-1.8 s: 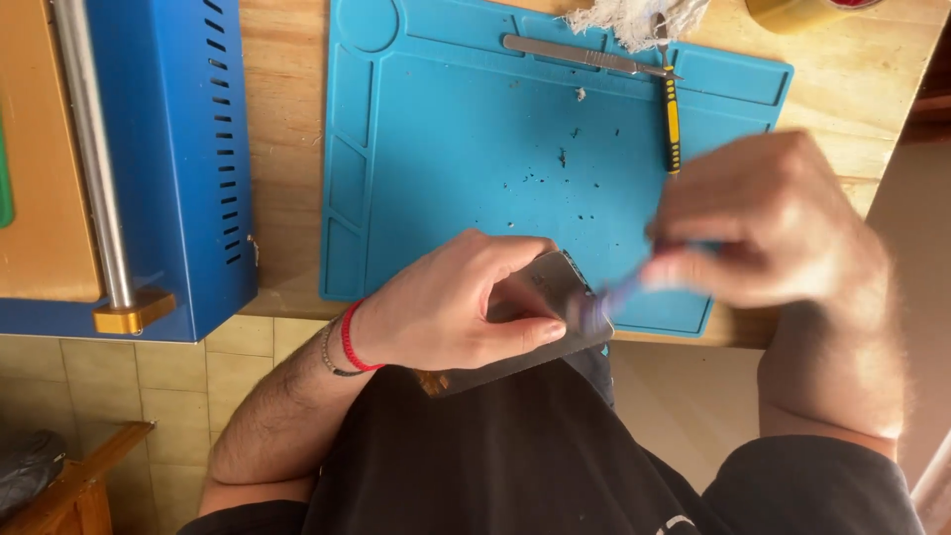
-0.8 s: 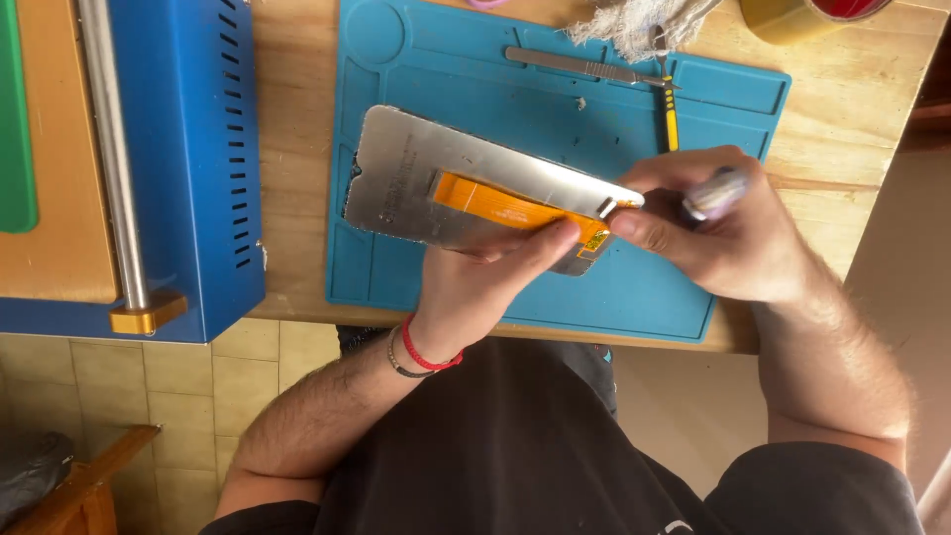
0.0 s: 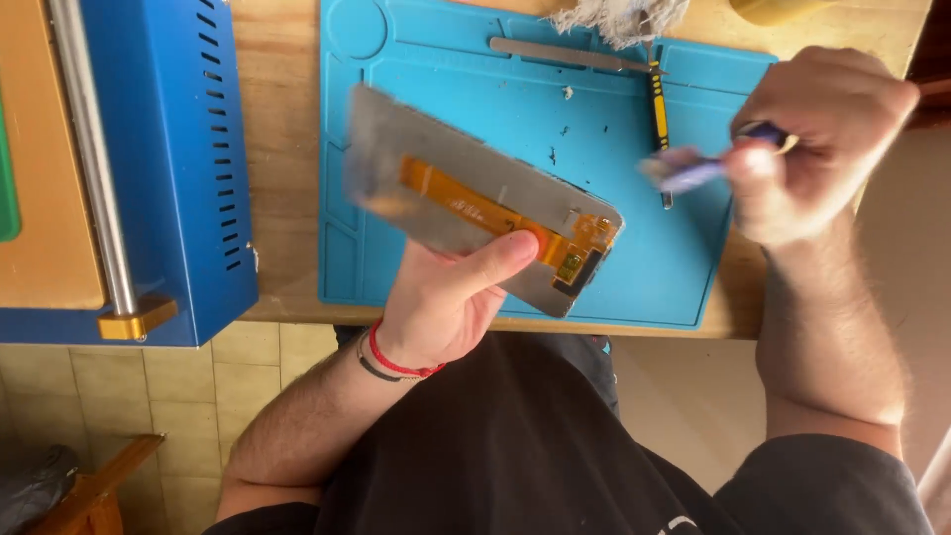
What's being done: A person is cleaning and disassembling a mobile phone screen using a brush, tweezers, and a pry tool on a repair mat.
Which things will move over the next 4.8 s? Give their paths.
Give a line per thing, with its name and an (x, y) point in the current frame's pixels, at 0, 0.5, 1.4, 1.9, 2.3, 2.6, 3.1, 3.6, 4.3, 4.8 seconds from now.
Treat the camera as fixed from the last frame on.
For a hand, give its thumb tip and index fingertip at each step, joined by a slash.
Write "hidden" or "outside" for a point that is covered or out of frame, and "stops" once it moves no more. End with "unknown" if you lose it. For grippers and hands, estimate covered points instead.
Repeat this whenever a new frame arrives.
cracked phone screen: (478, 202) (490, 230) (542, 293) (466, 225) (487, 248) (501, 267) (470, 226) (482, 227) (460, 207) (512, 244)
purple and white toothbrush: (743, 149) (687, 202) (682, 183) (663, 226) (654, 257) (632, 274) (697, 204) (743, 170) (770, 141) (625, 269)
left hand: (527, 243)/(530, 184) (549, 298)/(548, 278) (587, 371)/(582, 336) (517, 224)/(511, 212) (541, 248)/(539, 229) (557, 266)/(555, 231) (524, 213)/(521, 207) (533, 219)/(524, 217) (506, 184)/(503, 188) (552, 226)/(512, 156)
right hand: (736, 156)/(727, 180) (682, 240)/(697, 208) (694, 208)/(655, 190) (646, 350)/(678, 269) (625, 375)/(677, 289) (611, 393)/(655, 305) (570, 304)/(652, 262) (570, 267)/(653, 245) (609, 176)/(696, 183) (605, 374)/(649, 297)

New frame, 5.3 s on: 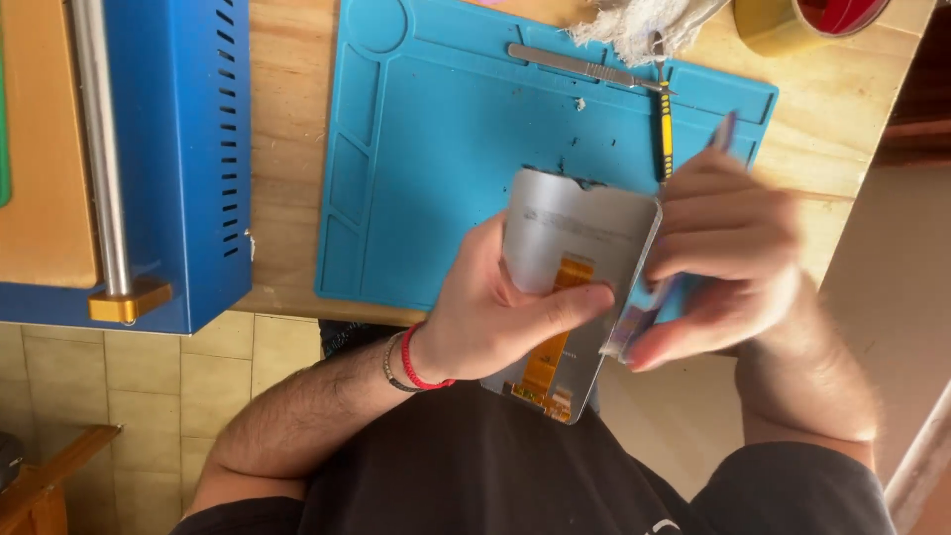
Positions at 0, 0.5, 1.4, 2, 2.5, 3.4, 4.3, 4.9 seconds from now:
cracked phone screen: (569, 293) (555, 313) (586, 332) (607, 355) (558, 340) (578, 299) (547, 289) (537, 257)
purple and white toothbrush: (676, 241) (685, 245) (708, 245) (761, 144) (731, 285) (738, 227) (729, 181) (691, 158)
left hand: (609, 296)/(613, 243) (586, 333)/(586, 296) (587, 357)/(600, 328) (595, 384)/(571, 369) (606, 349)/(621, 294) (595, 300)/(614, 279) (569, 274)/(584, 266) (564, 241)/(575, 199)
right hand: (675, 331)/(660, 289) (690, 314)/(683, 256) (643, 329)/(696, 276) (633, 291)/(686, 257) (658, 351)/(635, 283) (707, 258)/(723, 214) (654, 225)/(705, 195) (613, 207)/(659, 175)

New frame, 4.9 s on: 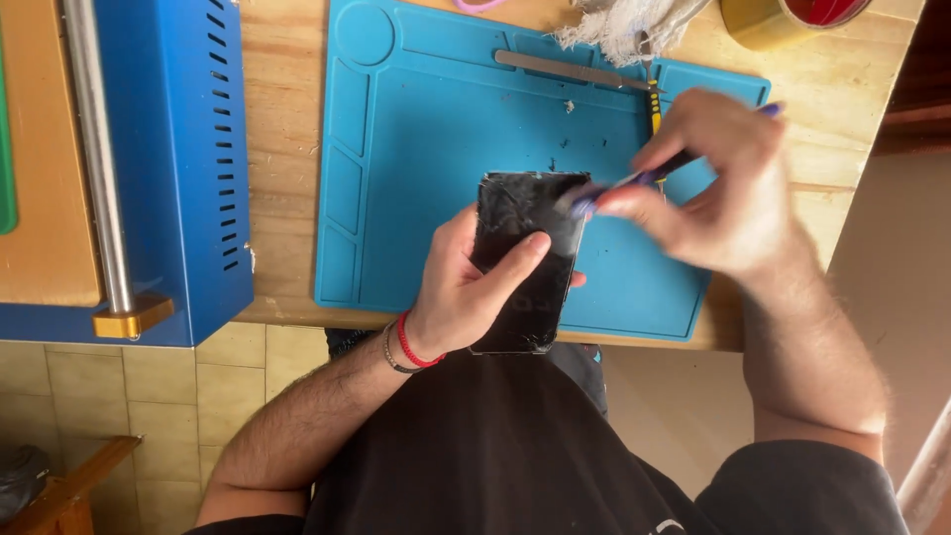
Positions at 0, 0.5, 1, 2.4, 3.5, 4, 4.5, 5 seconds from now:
cracked phone screen: (526, 263) (538, 278) (541, 274) (562, 344) (550, 325) (556, 324) (555, 252) (557, 226)
purple and white toothbrush: (676, 160) (681, 174) (693, 184) (747, 97) stops
yellow and black pry tool: (655, 122) (655, 122) (655, 122) (663, 144) hidden (664, 118) stops
metal scalpel: (572, 71) (572, 71) (572, 71) (572, 71) (556, 109) (790, 91) (744, 97) (711, 110)
left hand: (551, 247)/(563, 205) (553, 259)/(564, 216) (556, 256)/(571, 216) (571, 344)/(600, 298) (563, 320)/(582, 276) (561, 326)/(586, 279) (567, 247)/(584, 212) (567, 224)/(583, 198)
right hand: (600, 212)/(646, 178) (630, 198)/(657, 178) (622, 228)/(656, 195) (667, 147)/(678, 153) (587, 110)/(594, 101) (753, 129)/(732, 132) (682, 190)/(674, 184) (656, 197)/(676, 183)

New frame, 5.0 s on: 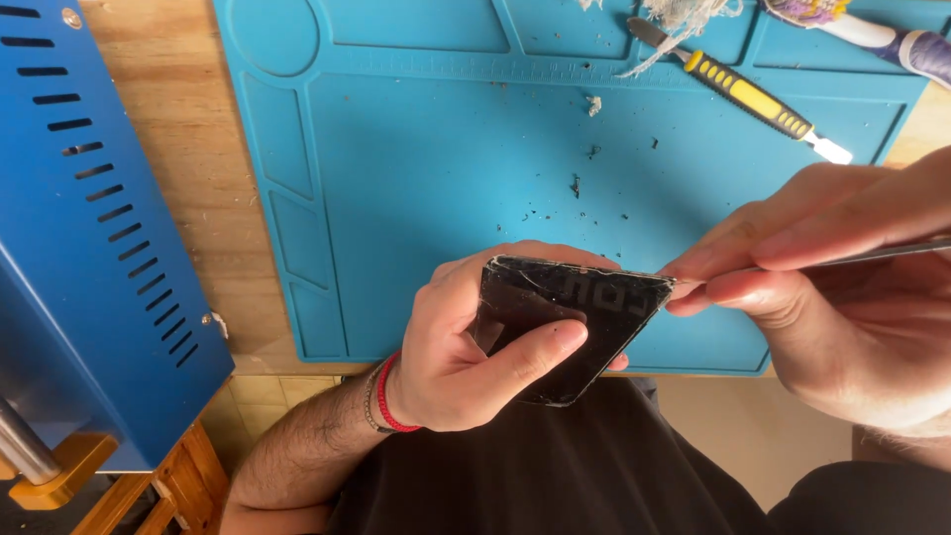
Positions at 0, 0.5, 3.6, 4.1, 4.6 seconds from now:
metal scalpel: (847, 259) (844, 283) hidden hidden (821, 274)
left hand: (581, 330)/(609, 278) (579, 344)/(601, 292) (575, 337)/(589, 282) (574, 334)/(589, 280) (569, 331)/(582, 268)
right hand: (723, 278)/(758, 260) (716, 289)/(735, 292) unknown

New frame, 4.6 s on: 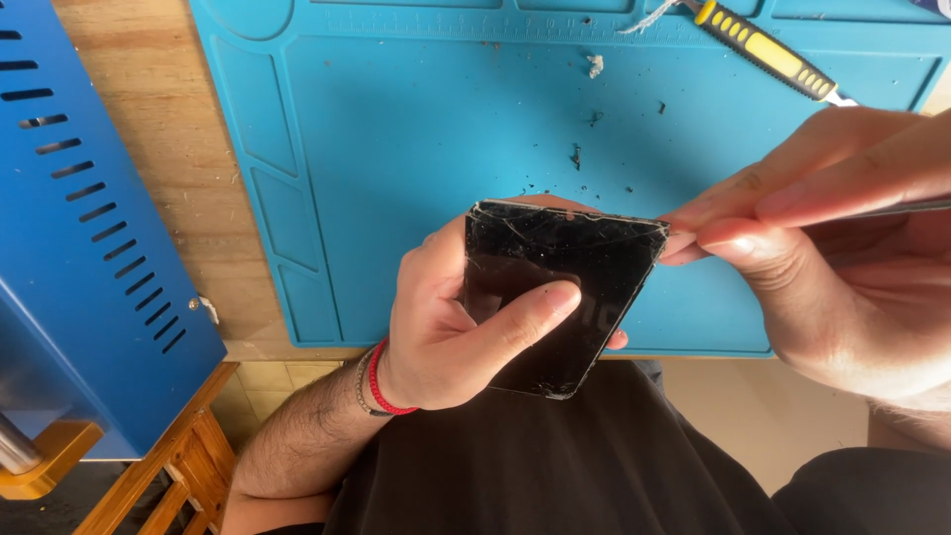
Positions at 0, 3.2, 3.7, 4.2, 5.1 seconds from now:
cracked phone screen: (556, 297) (555, 290) (554, 286) (550, 284) (544, 270)
metal scalpel: (859, 214) hidden hidden (812, 129) (823, 148)
left hand: (571, 293)/(585, 227) (573, 285)/(585, 228) (570, 281)/(583, 226) (572, 275)/(580, 214) (567, 260)/(566, 194)

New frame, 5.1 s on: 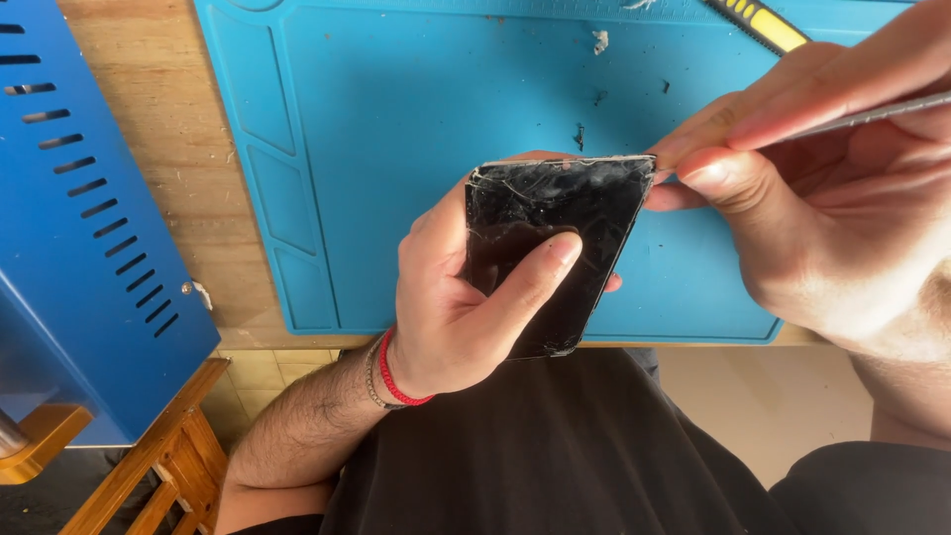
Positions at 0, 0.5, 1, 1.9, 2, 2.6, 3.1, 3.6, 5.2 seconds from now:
cracked phone screen: (550, 253) (551, 256) (552, 258) (543, 257) (541, 257) (550, 261) (550, 262) (570, 272) (572, 272)
metal scalpel: (832, 126) (831, 118) (846, 19) (824, 35) (821, 43) (883, 60) (920, 96) (856, 207) hidden
left hand: (574, 241)/(572, 176) (569, 242)/(570, 179) (570, 250)/(572, 183) (564, 245)/(558, 179) (564, 247)/(557, 175) (568, 253)/(568, 183) (570, 253)/(568, 186) (591, 265)/(605, 209) (593, 265)/(605, 208)
right hand: (682, 148)/(740, 157) (698, 166)/(743, 146) (770, 42)/(762, 48) (664, 79)/(725, 78) (654, 105)/(719, 92) (728, 67)/(706, 67) (847, 65)/(703, 42) (737, 181)/(684, 105) unknown

